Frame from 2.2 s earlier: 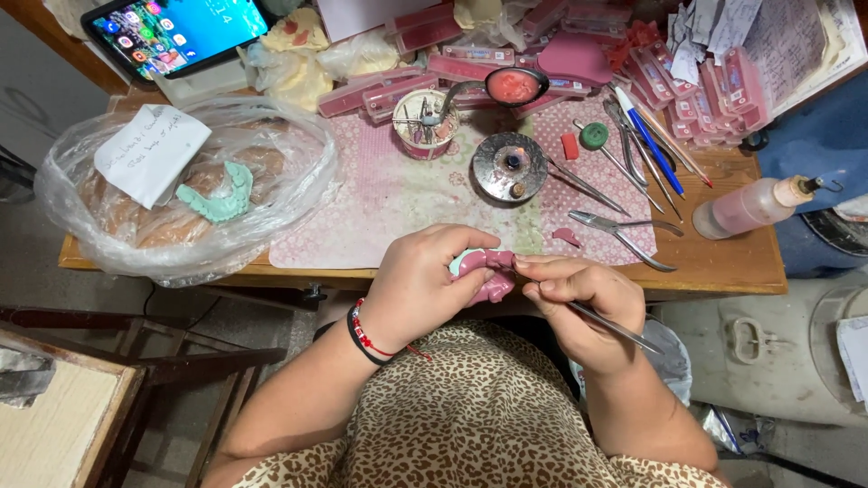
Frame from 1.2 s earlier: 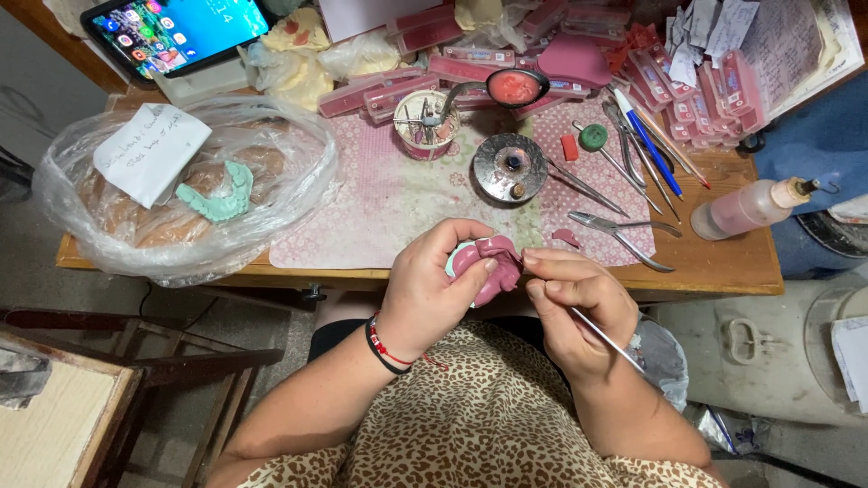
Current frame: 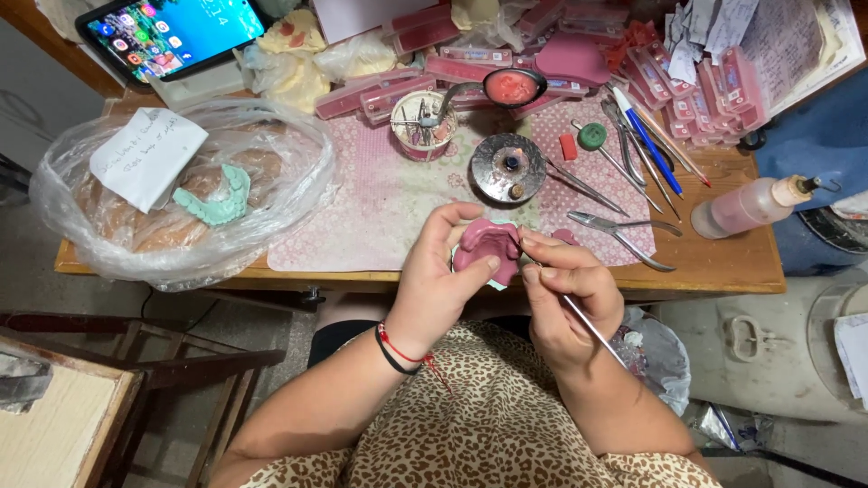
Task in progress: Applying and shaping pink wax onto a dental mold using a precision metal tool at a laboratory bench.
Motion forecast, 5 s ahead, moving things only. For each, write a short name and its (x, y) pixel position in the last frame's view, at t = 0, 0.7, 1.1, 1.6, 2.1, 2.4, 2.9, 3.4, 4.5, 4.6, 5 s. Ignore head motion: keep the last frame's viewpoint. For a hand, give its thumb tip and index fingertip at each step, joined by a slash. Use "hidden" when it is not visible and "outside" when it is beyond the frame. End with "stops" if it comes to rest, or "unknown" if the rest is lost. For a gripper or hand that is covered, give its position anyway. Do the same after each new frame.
green dental mold with pink wax: (486, 252) (480, 251) (476, 250) (473, 247) (470, 247) (466, 248) (468, 248) (470, 251) (477, 257) (478, 261) (487, 285)
metal wax carving tool: (575, 309) (566, 308) (556, 308) (557, 311) (555, 313) (552, 316) (590, 284) (547, 303) (557, 282) (563, 294) (587, 273)
left hand: (498, 262)/(479, 214) (493, 246)/(474, 221) (484, 239)/(464, 218) (477, 237)/(459, 216) (475, 236)/(456, 216) (473, 237)/(455, 217) (475, 241)/(459, 213) (480, 256)/(468, 230) (488, 260)/(482, 230) (489, 264)/(485, 231) (507, 304)/(508, 283)
right hand: (522, 266)/(539, 279) (512, 265)/(526, 279) (508, 267)/(521, 281) (510, 270)/(524, 284) (508, 273)/(522, 287) (502, 273)/(517, 289) (558, 238)/(537, 239) (497, 261)/(540, 281) (501, 271)/(546, 261) (505, 276)/(547, 261) (532, 265)/(571, 245)

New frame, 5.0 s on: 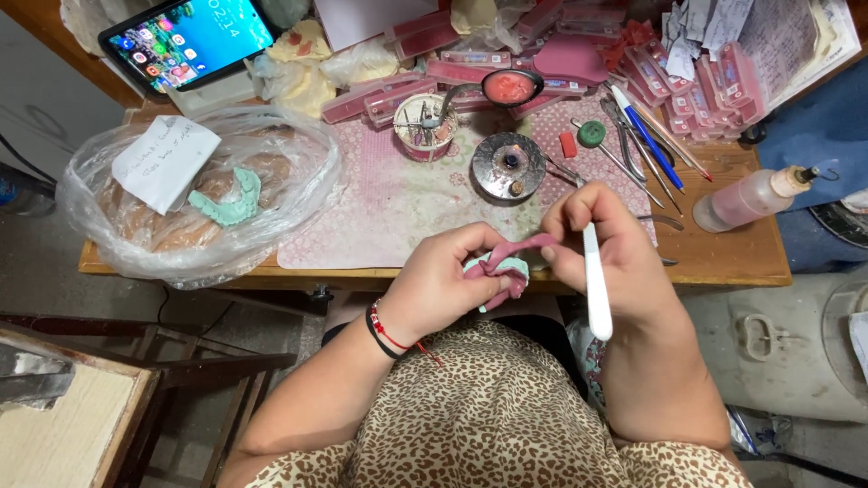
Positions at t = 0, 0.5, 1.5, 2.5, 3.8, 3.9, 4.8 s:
green dental mold with pink wax: (495, 275) (507, 272) (502, 243) (524, 211) (530, 216) (529, 216) (516, 241)
metal wax carving tool: (593, 260) (595, 297) (735, 333) (698, 289) (606, 299) (605, 298) (745, 263)
plastic squeeze bottle torch: (749, 199) (749, 199) (749, 199) (693, 233) (582, 248) (581, 247) (750, 213)
pink wax strip: (526, 244) (550, 258) hidden hidden hidden hidden hidden
left hand: (515, 293)/(516, 273) (505, 278)/(511, 253) (510, 241)/(523, 204) (519, 222)/(522, 179) (542, 256)/(533, 200) (541, 257)/(532, 199) (515, 250)/(514, 213)
right hand: (538, 254)/(576, 233) (528, 268)/(578, 273) (714, 276)/(724, 312) (661, 256)/(727, 264) (557, 262)/(613, 292) (559, 263)/(614, 292) (718, 223)/(781, 247)

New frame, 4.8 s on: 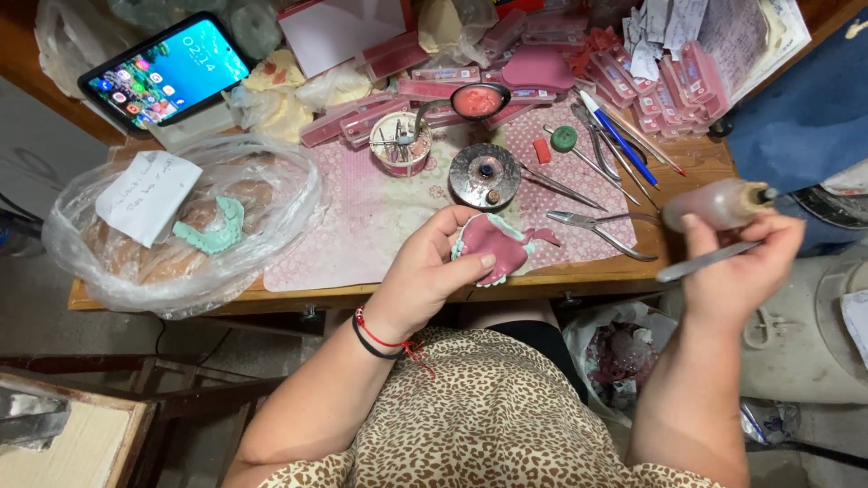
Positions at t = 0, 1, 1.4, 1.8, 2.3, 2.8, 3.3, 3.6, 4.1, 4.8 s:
green dental mold with pink wax: (491, 249) (493, 267) (493, 263) (494, 261) (491, 270) (487, 273) (484, 277) (493, 270) (498, 279) (499, 279)
metal wax carving tool: (719, 255) (593, 305) (568, 323) (565, 320) (566, 320) (574, 320) (579, 308) (600, 322) (567, 331) (566, 325)
left hand: (489, 258)/(487, 222) (491, 267)/(497, 249) (490, 265)/(494, 247) (484, 263)/(490, 246) (493, 266)/(496, 249) (490, 266)/(491, 243) (490, 266)/(488, 252) (480, 257)/(490, 244) (490, 257)/(513, 250) (494, 259)/(519, 249)
right hand: (689, 217)/(750, 236) (546, 281)/(558, 270) (511, 285)/(531, 296) (513, 283)/(529, 295) (516, 287)/(532, 299) (525, 289)/(541, 299) (551, 279)/(536, 273) (585, 287)/(557, 249) (512, 292)/(532, 303) (512, 282)/(534, 300)

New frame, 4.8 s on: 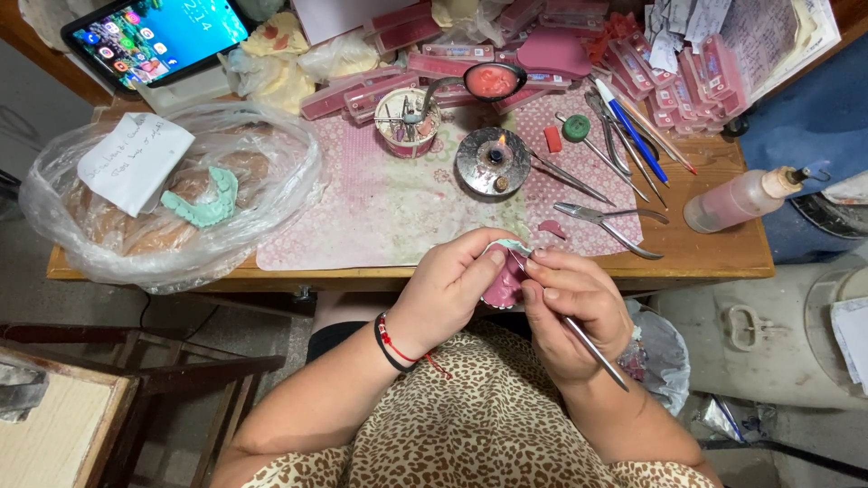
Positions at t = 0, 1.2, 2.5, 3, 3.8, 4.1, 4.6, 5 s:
green dental mold with pink wax: (503, 274) (498, 277) (485, 263) (486, 264) (480, 264) (480, 264) (488, 257) (489, 260)
metal wax carving tool: (572, 325) (568, 329) (553, 321) (566, 319) (580, 326) (581, 333) (558, 284) (553, 278)
left hand: (499, 253)/(525, 244) (491, 256)/(513, 247) (480, 271)/(488, 251) (479, 269)/(489, 252) (471, 267)/(493, 248) (475, 265)/(497, 244) (491, 266)/(499, 225) (489, 262)/(503, 230)
right hand: (518, 278)/(540, 298) (518, 285)/(538, 307) (504, 284)/(524, 308) (510, 290)/(529, 308) (523, 297)/(540, 308) (531, 309)/(549, 319) (510, 257)/(542, 265) (502, 263)/(551, 264)

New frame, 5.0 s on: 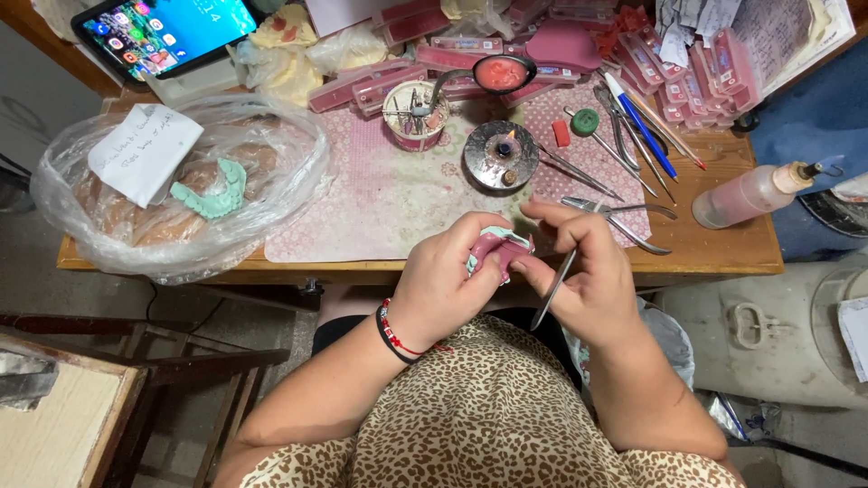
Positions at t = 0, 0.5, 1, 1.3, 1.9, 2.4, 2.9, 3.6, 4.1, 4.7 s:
green dental mold with pink wax: (498, 252) (497, 250) (510, 250) (500, 253) (547, 273) (557, 290) (558, 294) (480, 264) (467, 241) (490, 232)
metal wax carving tool: (563, 271) (557, 283) (579, 265) (651, 286) (666, 362) (601, 326) (622, 324) (570, 287) (715, 351) (727, 252)
plastic squeeze bottle torch: (750, 195) (750, 195) (750, 195) (750, 195) (750, 195) (750, 195) (750, 195) (750, 195) (750, 195) (723, 206)
pink wax strip: hidden (533, 249) (545, 251) (596, 256) hidden hidden hidden hidden hidden hidden
left hand: (498, 254)/(512, 222) (492, 251)/(504, 221) (495, 259)/(509, 240) (505, 258)/(502, 233) (540, 254)/(558, 248) (552, 303)/(575, 266) (551, 293)/(575, 273) (491, 271)/(502, 231) (473, 244)/(486, 207) (498, 239)/(512, 196)
right hand: (512, 255)/(561, 256) (518, 249)/(555, 278) (526, 254)/(577, 237) (602, 264)/(656, 251) (619, 336)/(654, 352) (585, 331)/(584, 333) (608, 366)/(599, 335) (533, 272)/(559, 270) (695, 324)/(708, 343) (685, 220)/(751, 233)

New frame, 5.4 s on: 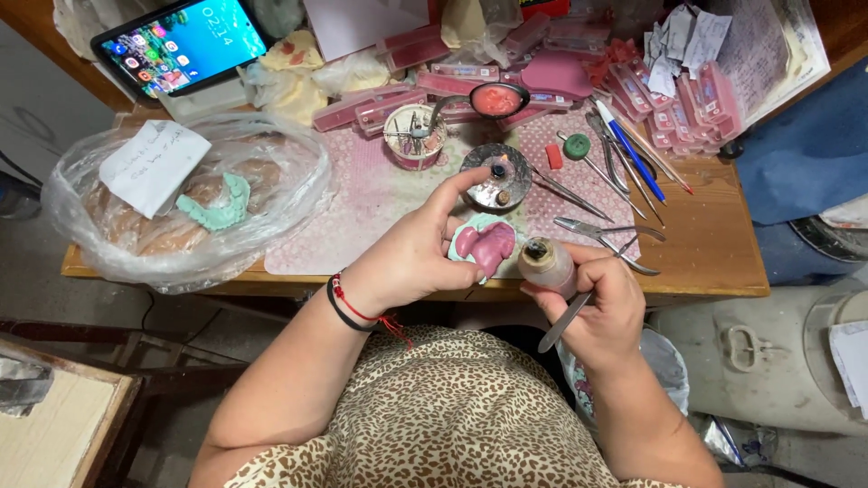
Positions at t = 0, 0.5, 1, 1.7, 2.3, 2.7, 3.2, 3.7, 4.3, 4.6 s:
green dental mold with pink wax: (483, 245) (481, 245) (479, 245) (503, 273) (502, 270) (503, 266) (499, 262) (491, 266) (492, 285) (490, 285)
metal wax carving tool: (580, 302) (580, 305) (636, 304) (760, 328) (565, 342) (552, 352) (545, 360) (546, 352) (596, 332) (594, 320)
plastic squeeze bottle torch: (548, 266) (547, 268) (611, 261) (720, 216) stops
left hand: (478, 273)/(485, 176) (477, 275)/(478, 174) (491, 266)/(491, 184) (514, 277)/(527, 239) (509, 266)/(509, 227) (505, 264)/(505, 224) (502, 263)/(499, 222) (492, 261)/(492, 223) (496, 282)/(509, 242) (499, 285)/(513, 245)
right hand: (530, 285)/(579, 296) (532, 284)/(577, 300) (586, 263)/(635, 290) (793, 299)/(794, 260) (518, 301)/(535, 308) (514, 300)/(533, 317) (507, 293)/(518, 311) (505, 293)/(515, 306) (552, 311)/(524, 284) (548, 316)/(567, 317)

